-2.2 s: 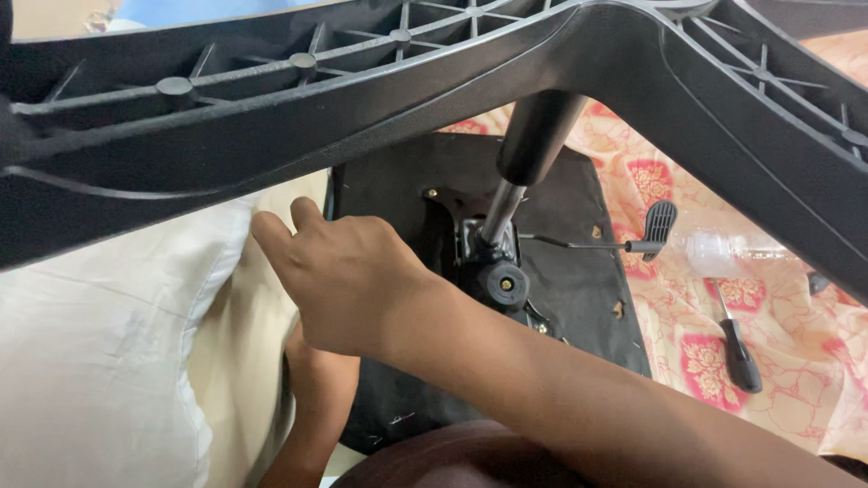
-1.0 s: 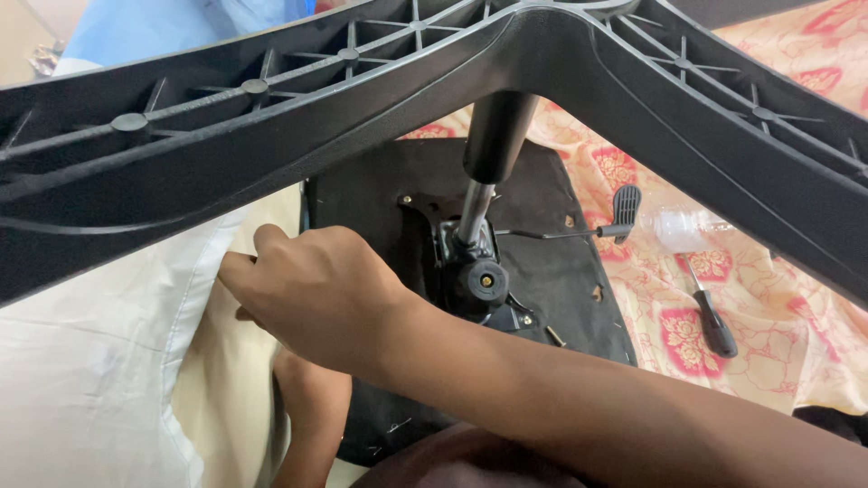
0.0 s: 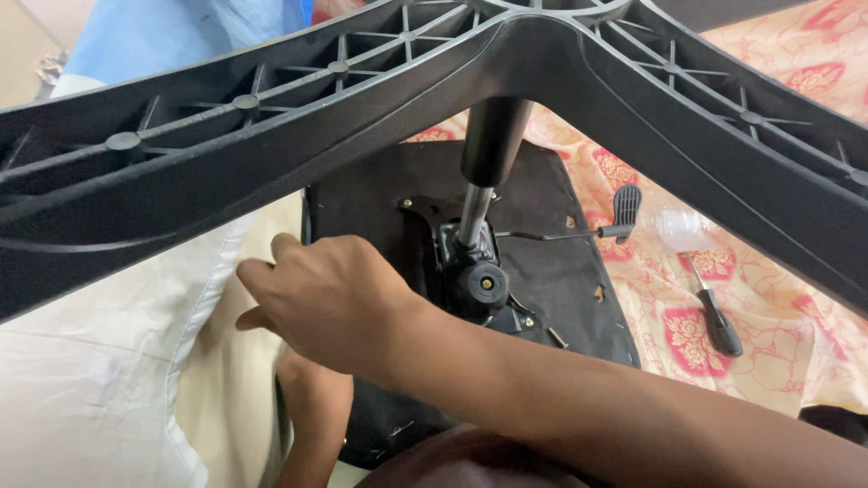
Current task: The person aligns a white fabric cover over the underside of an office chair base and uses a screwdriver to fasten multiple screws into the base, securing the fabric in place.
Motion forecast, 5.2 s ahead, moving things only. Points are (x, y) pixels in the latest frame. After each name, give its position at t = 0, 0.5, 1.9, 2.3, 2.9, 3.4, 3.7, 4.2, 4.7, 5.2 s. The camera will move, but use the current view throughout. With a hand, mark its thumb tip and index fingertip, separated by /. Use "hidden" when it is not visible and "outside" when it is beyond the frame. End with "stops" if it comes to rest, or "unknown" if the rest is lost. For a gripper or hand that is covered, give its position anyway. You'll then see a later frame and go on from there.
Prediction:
right hand: (256, 326)/(287, 290) (252, 329)/(300, 294) (290, 310)/(274, 287) (291, 322)/(269, 296) (246, 328)/(266, 293) (260, 343)/(300, 312) (290, 328)/(270, 306) (247, 345)/(269, 296) (240, 337)/(281, 301) (251, 332)/(302, 289)

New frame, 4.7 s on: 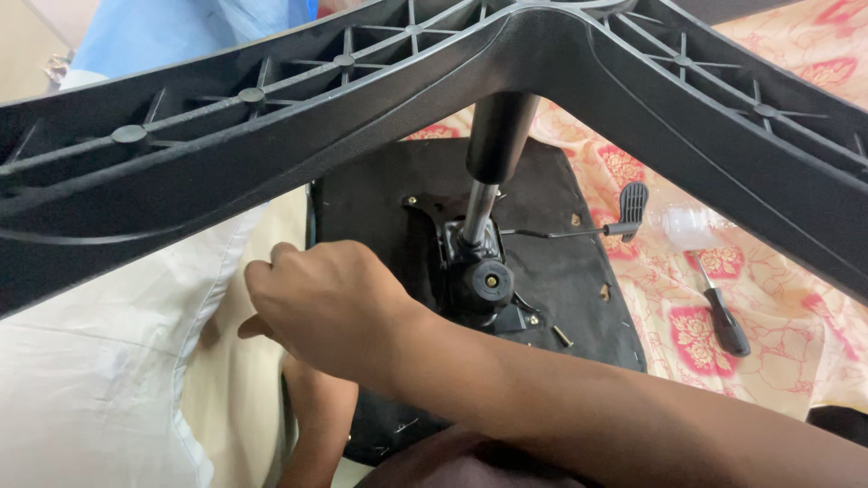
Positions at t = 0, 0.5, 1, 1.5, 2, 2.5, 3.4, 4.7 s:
right hand: (243, 333)/(283, 297) (254, 328)/(304, 285) (253, 341)/(282, 289) (300, 337)/(281, 307) (313, 323)/(295, 303) (291, 333)/(278, 304) (309, 316)/(295, 293) (320, 320)/(294, 295)

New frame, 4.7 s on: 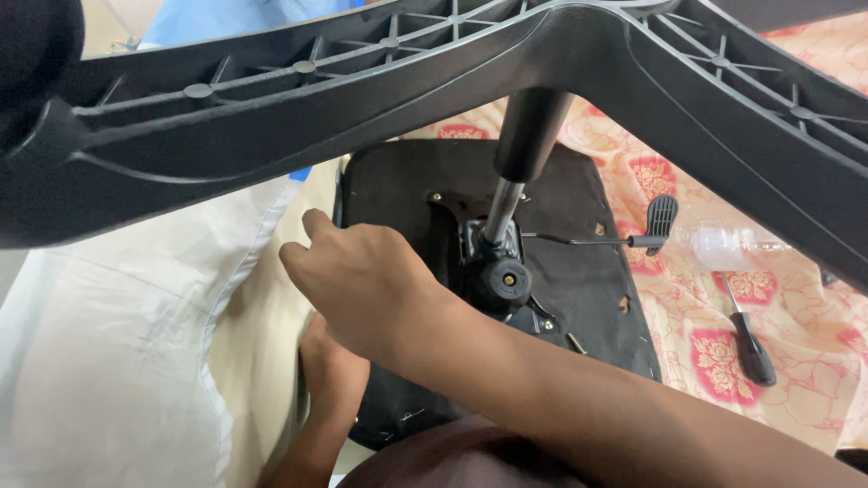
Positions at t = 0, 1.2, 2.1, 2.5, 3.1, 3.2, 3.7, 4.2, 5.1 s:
black-handled screwdriver: hidden hidden hidden (330, 313) (300, 268) (316, 303) (306, 313) (299, 287) (318, 312)
left hand: (359, 317)/(352, 309) (363, 337)/(341, 318) (363, 349)/(332, 321) (363, 347)/(333, 322) (340, 289)/(320, 280) (345, 290)/(324, 268) (346, 296)/(329, 291) (344, 292)/(329, 287) (355, 295)/(336, 293)
right hand: (345, 298)/(323, 272) (306, 311)/(291, 259) (315, 301)/(301, 265) (309, 287)/(318, 257) (282, 285)/(322, 253) (291, 289)/(298, 270) (258, 299)/(282, 276) (281, 286)/(311, 254) (272, 276)/(339, 254)

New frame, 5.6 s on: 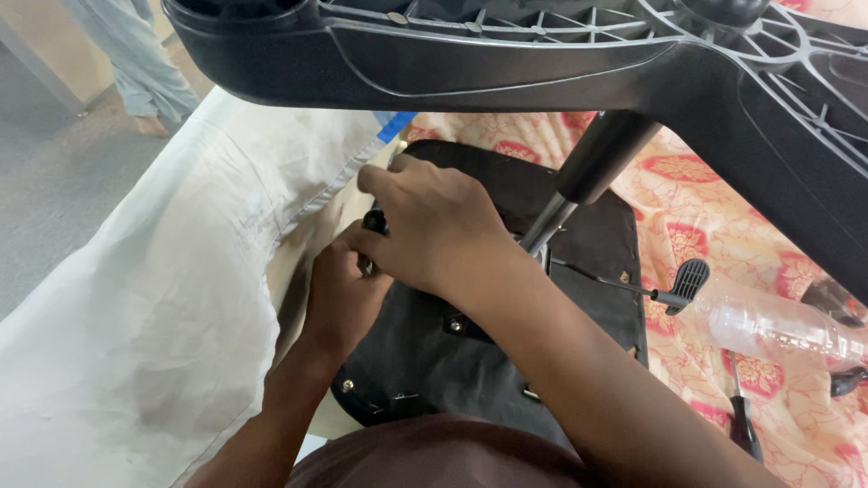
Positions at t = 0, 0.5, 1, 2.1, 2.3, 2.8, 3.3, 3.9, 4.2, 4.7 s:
black-handled screwdriver: (373, 228) (369, 231) (359, 230) hidden hidden hidden (360, 241) (365, 247) (368, 249) (365, 242)
left hand: (401, 254)/(392, 251) (394, 260)/(385, 264) (388, 260)/(387, 266) (390, 274)/(389, 259) (388, 274)/(379, 286) (388, 265)/(376, 264) (383, 270)/(374, 278) (395, 273)/(394, 266) (392, 279)/(387, 297) (395, 266)/(383, 252)
right hand: (346, 240)/(376, 197) (341, 251)/(365, 204) (357, 258)/(355, 202) (370, 261)/(375, 232) (339, 259)/(394, 260) (343, 247)/(389, 232) (333, 262)/(389, 246) (376, 261)/(380, 242) (336, 264)/(399, 250) (338, 238)/(398, 252)

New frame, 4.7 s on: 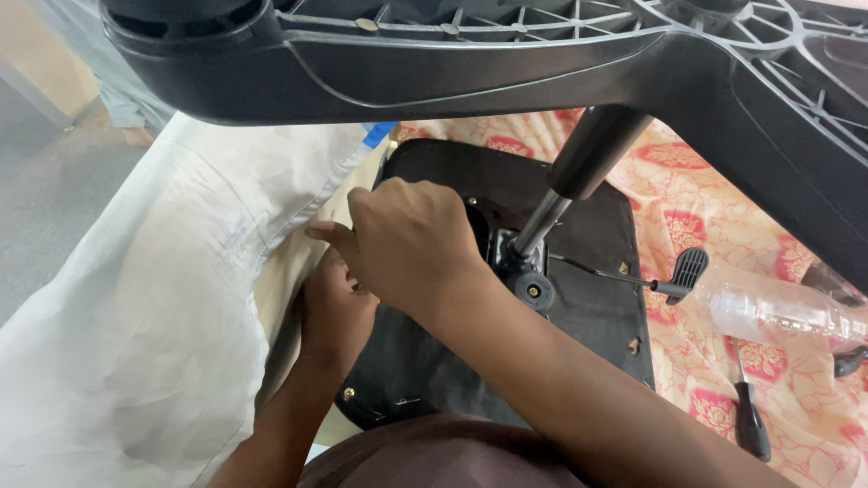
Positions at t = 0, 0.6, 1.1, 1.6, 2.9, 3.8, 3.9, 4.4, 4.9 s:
left hand: (385, 269)/(372, 255) (373, 268)/(372, 276) (380, 268)/(372, 268) (378, 273)/(371, 269) (382, 276)/(375, 284) (385, 279)/(381, 264) (386, 285)/(379, 278) (385, 274)/(380, 275) (387, 277)/(384, 270)
right hand: (323, 244)/(386, 255) (335, 262)/(367, 226) (340, 255)/(370, 213) (310, 276)/(355, 243) (318, 255)/(374, 257) (363, 279)/(366, 239) (345, 246)/(365, 235) (336, 255)/(370, 233) (350, 231)/(367, 236)

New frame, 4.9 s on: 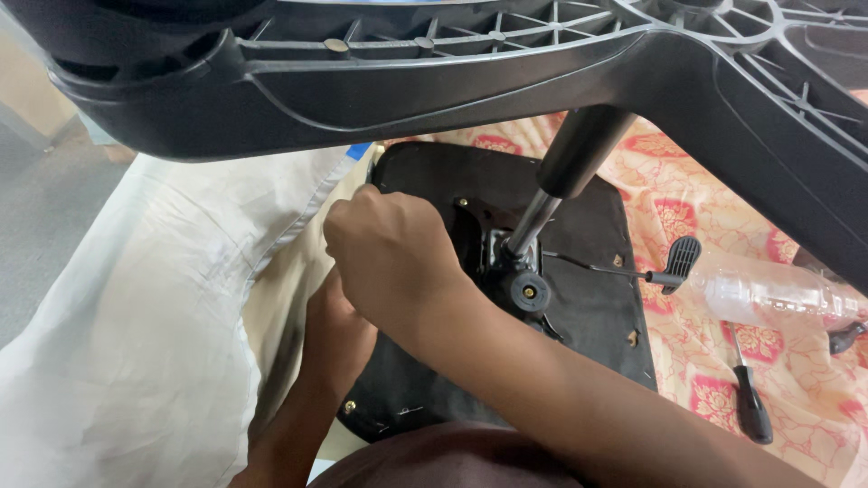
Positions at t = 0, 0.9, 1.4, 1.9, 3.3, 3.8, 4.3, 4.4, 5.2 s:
black-handled screwdriver: hidden hidden hidden hidden (359, 246) (351, 277) (349, 265) hidden hidden
left hand: (380, 283)/(377, 276) (370, 281)/(369, 279) (371, 286)/(369, 291) (372, 286)/(367, 292) (368, 313)/(355, 306) (369, 310)/(355, 301) (369, 312)/(356, 302) (369, 312)/(355, 302) (368, 316)/(357, 314)
right hand: (338, 241)/(356, 245) (327, 263)/(352, 249) (329, 259)/(357, 257) (319, 264)/(355, 244) (362, 252)/(364, 223) (338, 248)/(343, 216) (350, 263)/(344, 215) (347, 260)/(350, 223) (354, 285)/(333, 196)

